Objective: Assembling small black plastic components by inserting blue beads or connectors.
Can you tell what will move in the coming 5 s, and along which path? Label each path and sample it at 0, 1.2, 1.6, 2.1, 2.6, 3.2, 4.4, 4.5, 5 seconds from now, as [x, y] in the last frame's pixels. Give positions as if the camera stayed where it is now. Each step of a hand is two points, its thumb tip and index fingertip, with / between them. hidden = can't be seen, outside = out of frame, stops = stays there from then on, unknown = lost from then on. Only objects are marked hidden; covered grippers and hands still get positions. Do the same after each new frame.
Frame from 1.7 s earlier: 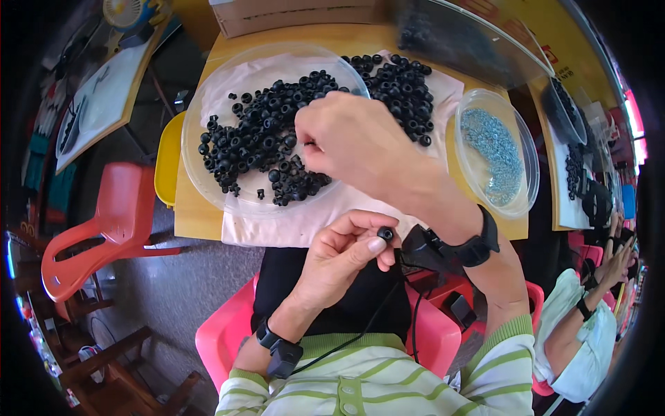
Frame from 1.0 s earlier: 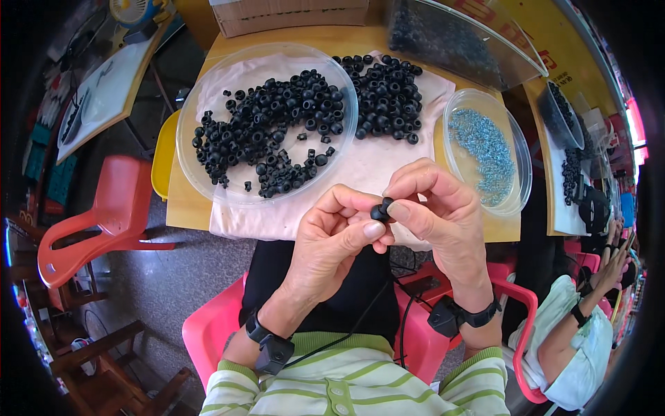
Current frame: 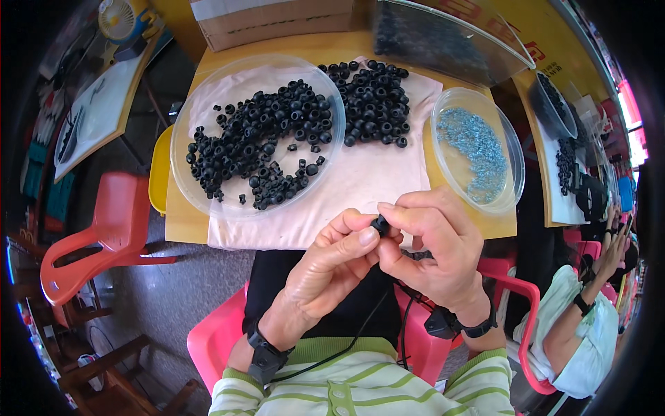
black plastic ball housing: [379, 225] [386, 238] [390, 196] hidden hidden hidden hidden hidden hidden
left hand: [368, 230]/[367, 229] [376, 246]/[374, 233] [375, 206]/[377, 192] [264, 155]/[259, 143] [262, 151]/[255, 139] [357, 207]/[377, 206] [364, 219]/[363, 205] stops
right hand: [391, 236]/[387, 211] [398, 247]/[400, 227] [412, 200]/[410, 180] [480, 19]/[489, 18] [476, 126]/[476, 122] [387, 226]/[395, 209] [386, 221]/[395, 215] [387, 222]/[397, 216] [385, 221]/[391, 208]

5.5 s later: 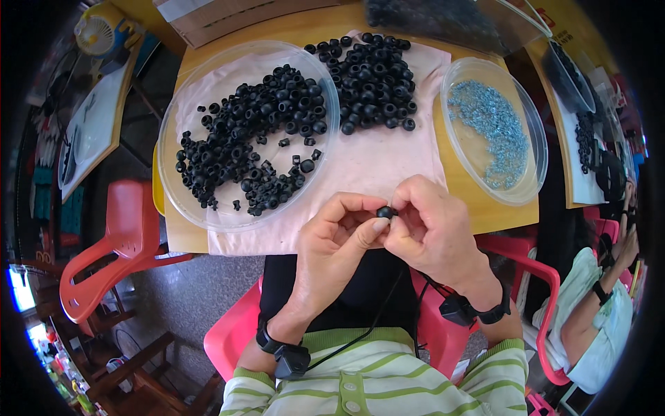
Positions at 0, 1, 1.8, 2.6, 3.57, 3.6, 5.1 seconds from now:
black plastic ball housing: [384, 213] [365, 206] [364, 207] [378, 220] [373, 235] [371, 234] [380, 240]
small black plastic plunger: [395, 212] [396, 182] [396, 182] [396, 182] [396, 182] [396, 182] [388, 237]
left hand: [379, 222]/[378, 202] [363, 213]/[360, 195] [363, 215]/[359, 197] [371, 229]/[375, 207] [366, 248]/[366, 226] [366, 246]/[365, 225] [370, 254]/[372, 233]
right hand: [393, 224]/[404, 209] [489, 137]/[488, 124] [487, 159]/[489, 156] [498, 153]/[498, 148] [396, 250]/[383, 235] [396, 250]/[382, 235] [402, 244]/[393, 230]

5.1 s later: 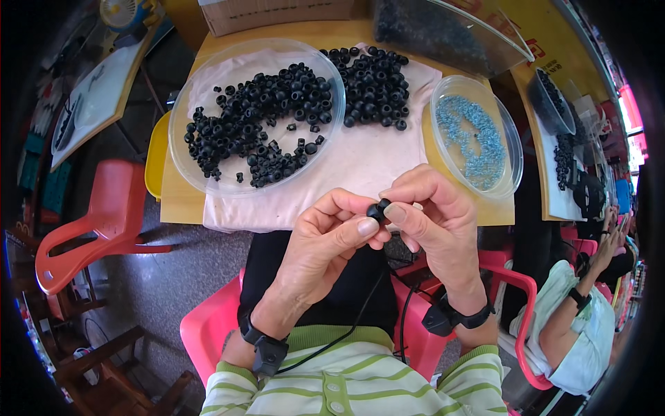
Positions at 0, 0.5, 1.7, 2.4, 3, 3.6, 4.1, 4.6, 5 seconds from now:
black plastic ball housing: [375, 212] [379, 214] [385, 199] [387, 219] hidden hidden hidden hidden hidden
black plastic ball housing: [311, 148] [311, 148] [311, 148] [311, 148] [307, 140] [304, 133] [370, 196] [369, 188] [358, 194]
tangled blue metal springs: hidden hidden hidden hidden hidden hidden [442, 146] [449, 147] [386, 188]
left hand: [366, 224]/[368, 206] [366, 222]/[363, 216] [372, 206]/[374, 192] [381, 224]/[396, 221] [305, 151]/[307, 138] [298, 145]/[300, 130] [362, 205]/[372, 188] [366, 194]/[368, 180] [369, 200]/[375, 189]
right hand: [396, 211]/[388, 200] [388, 224]/[393, 204] [394, 214]/[400, 178] [398, 237]/[407, 224] outside [463, 154]/[463, 148] [451, 153]/[450, 146] [450, 157]/[456, 147] [396, 187]/[389, 192]

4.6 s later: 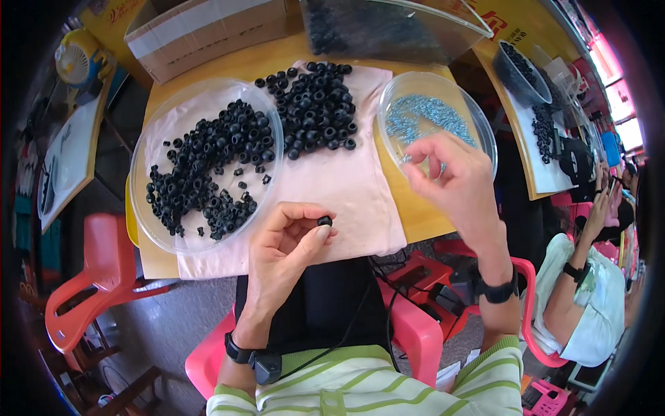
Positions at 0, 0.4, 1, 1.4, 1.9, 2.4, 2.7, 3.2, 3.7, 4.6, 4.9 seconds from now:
black plastic ball housing: [324, 222] [316, 229] [316, 227] [317, 228] [313, 227] hidden hidden hidden [315, 220] [310, 223] [317, 222]
tangled blue metal springs: [406, 159] [343, 217] [337, 221] [340, 222] [333, 221] [334, 218] [334, 216] [334, 213] [338, 215] [335, 215] [331, 215]
left hand: [323, 227]/[324, 212] [327, 232]/[331, 220] [330, 230]/[333, 216] [331, 231]/[333, 220] [328, 227]/[329, 218] [314, 231]/[313, 223] [305, 222]/[309, 221] [323, 219]/[325, 212] [331, 221]/[329, 211] stops
right hand: [409, 170]/[414, 158] [351, 216]/[348, 220] [347, 222]/[344, 230] [350, 220]/[349, 229] [344, 216]/[344, 227] [331, 221]/[338, 225] [330, 221]/[337, 220] [346, 220]/[342, 215] [347, 218]/[346, 213] [345, 214]/[346, 217] [342, 215]/[343, 218]

